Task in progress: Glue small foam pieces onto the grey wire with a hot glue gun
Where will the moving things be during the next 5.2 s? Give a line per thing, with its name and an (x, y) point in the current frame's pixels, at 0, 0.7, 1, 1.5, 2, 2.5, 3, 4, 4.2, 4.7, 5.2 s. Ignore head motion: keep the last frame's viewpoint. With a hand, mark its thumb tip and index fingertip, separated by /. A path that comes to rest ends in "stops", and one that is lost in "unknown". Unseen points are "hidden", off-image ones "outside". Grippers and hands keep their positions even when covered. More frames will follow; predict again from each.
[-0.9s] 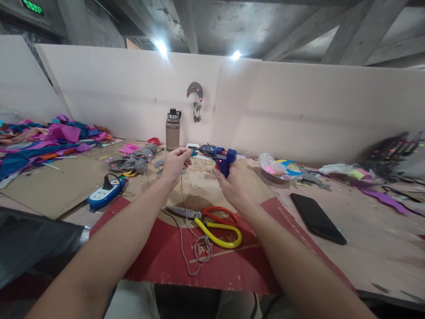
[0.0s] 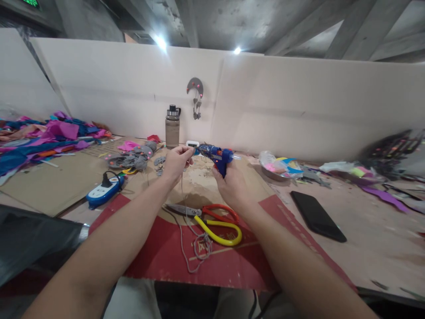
blue hot glue gun: (218, 156) (219, 155) (219, 156) (219, 156) (219, 156) (219, 155) (219, 155) (220, 155) (220, 155) (226, 156) (225, 176)
right hand: (215, 167)/(218, 156) (215, 167)/(218, 156) (215, 167)/(218, 157) (216, 167)/(218, 156) (216, 167)/(219, 156) (215, 168)/(218, 157) (215, 168)/(218, 158) (216, 167)/(218, 156) (216, 167)/(218, 156) (219, 165)/(220, 164) (230, 169)/(235, 170)

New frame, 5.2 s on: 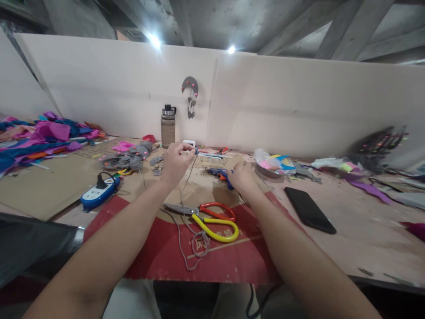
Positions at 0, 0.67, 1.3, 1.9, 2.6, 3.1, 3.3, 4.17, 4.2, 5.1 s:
small blue foam piece: (197, 152) (210, 161) (210, 162) (211, 162) (210, 163) (212, 164) (212, 165) (208, 163) stops
left hand: (194, 151)/(195, 151) (207, 160)/(206, 161) (209, 160)/(208, 162) (209, 160)/(208, 162) (209, 160)/(208, 163) (214, 162)/(212, 162) (215, 163)/(212, 163) (210, 160)/(206, 161) stops
right hand: (226, 168)/(231, 169) (213, 159)/(214, 163) (215, 160)/(216, 164) (215, 159)/(217, 164) (215, 160)/(214, 165) (217, 162)/(217, 165) (216, 162)/(216, 165) (213, 164)/(213, 166) (212, 164)/(213, 167) (211, 163)/(212, 170)

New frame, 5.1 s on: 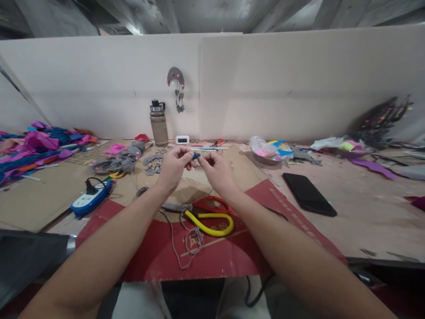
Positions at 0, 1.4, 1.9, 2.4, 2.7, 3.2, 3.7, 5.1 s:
blue hot glue gun: hidden hidden (216, 137) (207, 142) (203, 145) (202, 145) (202, 146) hidden
small blue foam piece: (196, 155) (181, 147) (179, 147) (176, 144) (176, 145) (179, 146) (179, 146) (188, 149)
left hand: (195, 153)/(193, 155) (180, 144)/(178, 147) (178, 143)/(176, 145) (174, 142)/(172, 145) (175, 142)/(173, 146) (177, 142)/(175, 146) (176, 143)/(174, 146) (185, 147)/(186, 149)

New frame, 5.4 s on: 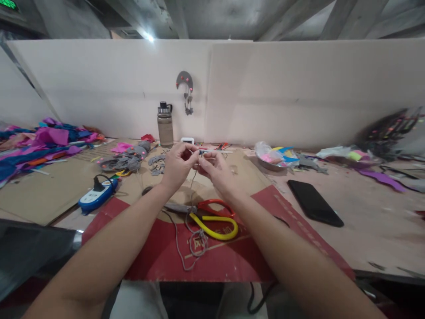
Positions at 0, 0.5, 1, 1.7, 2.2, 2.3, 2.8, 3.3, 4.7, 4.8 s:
small blue foam piece: (200, 153) (204, 154) (204, 156) (205, 157) (208, 158) (208, 158) (209, 157) (209, 158) (205, 159) (206, 159)
left hand: (197, 152)/(199, 152) (202, 152)/(201, 153) (203, 153)/(200, 155) (206, 155)/(205, 154) (208, 157)/(207, 157) (208, 158)/(207, 157) (209, 156)/(207, 156) (209, 156)/(209, 155) (206, 154)/(206, 159) (206, 154)/(206, 160)
right hand: (201, 158)/(206, 156) (208, 155)/(210, 159) (207, 155)/(209, 161) (210, 154)/(211, 160) (211, 155)/(212, 161) (211, 155)/(212, 160) (214, 153)/(213, 160) (213, 154)/(211, 162) (208, 157)/(211, 162) (209, 157)/(212, 161)

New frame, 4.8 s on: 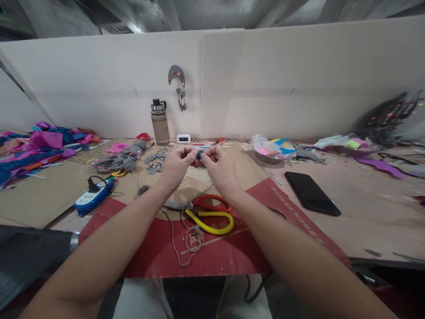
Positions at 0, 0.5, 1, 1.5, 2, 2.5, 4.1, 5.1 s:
scissors with yellow and red handles: (203, 214) (203, 214) (203, 214) (203, 214) (203, 214) (203, 214) (210, 203) (254, 163)
grey wire: (193, 236) (192, 236) (192, 236) (191, 236) (193, 234) (195, 231) (198, 224) (194, 202)
small blue foam piece: (199, 155) (200, 156) (200, 158) (201, 159) (200, 164) (185, 151) (147, 141) (179, 154)
left hand: (198, 151)/(199, 156) (196, 148)/(201, 154) (200, 154)/(200, 156) (201, 155)/(201, 157) (200, 157)/(198, 161) (185, 148)/(184, 150) (145, 139)/(142, 140) (179, 150)/(176, 152)
right hand: (202, 153)/(206, 157) (205, 153)/(205, 156) (201, 155)/(202, 158) (201, 156)/(203, 160) (201, 158)/(203, 162) (201, 162)/(201, 165) (228, 199)/(209, 188) (247, 166)/(252, 160)

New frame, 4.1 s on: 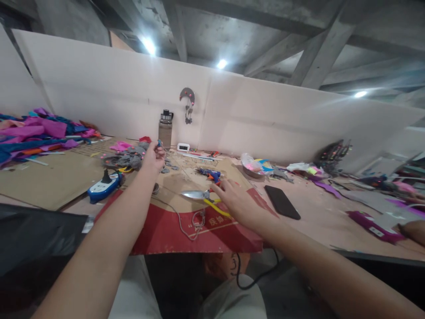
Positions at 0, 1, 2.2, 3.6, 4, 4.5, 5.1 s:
scissors with yellow and red handles: (210, 201) (245, 174) (232, 177) stops
grey wire: (196, 221) (194, 201) (207, 202) (197, 189) (190, 198) (201, 212) (204, 211)
small blue foam piece: (160, 144) (186, 159) (207, 173) (197, 160) (190, 159) (193, 158) (200, 159)
left hand: (159, 142)/(157, 143) (187, 155)/(183, 157) (208, 171)/(208, 172) (195, 159)/(196, 160) (190, 157)/(191, 158) (194, 156)/(195, 155) (200, 157)/(199, 158)
right hand: (225, 198)/(211, 189) (239, 175)/(243, 172) (234, 177)/(236, 177) (199, 205)/(195, 208) (197, 224)/(192, 222) (199, 162)/(202, 149) (200, 165)/(197, 165)

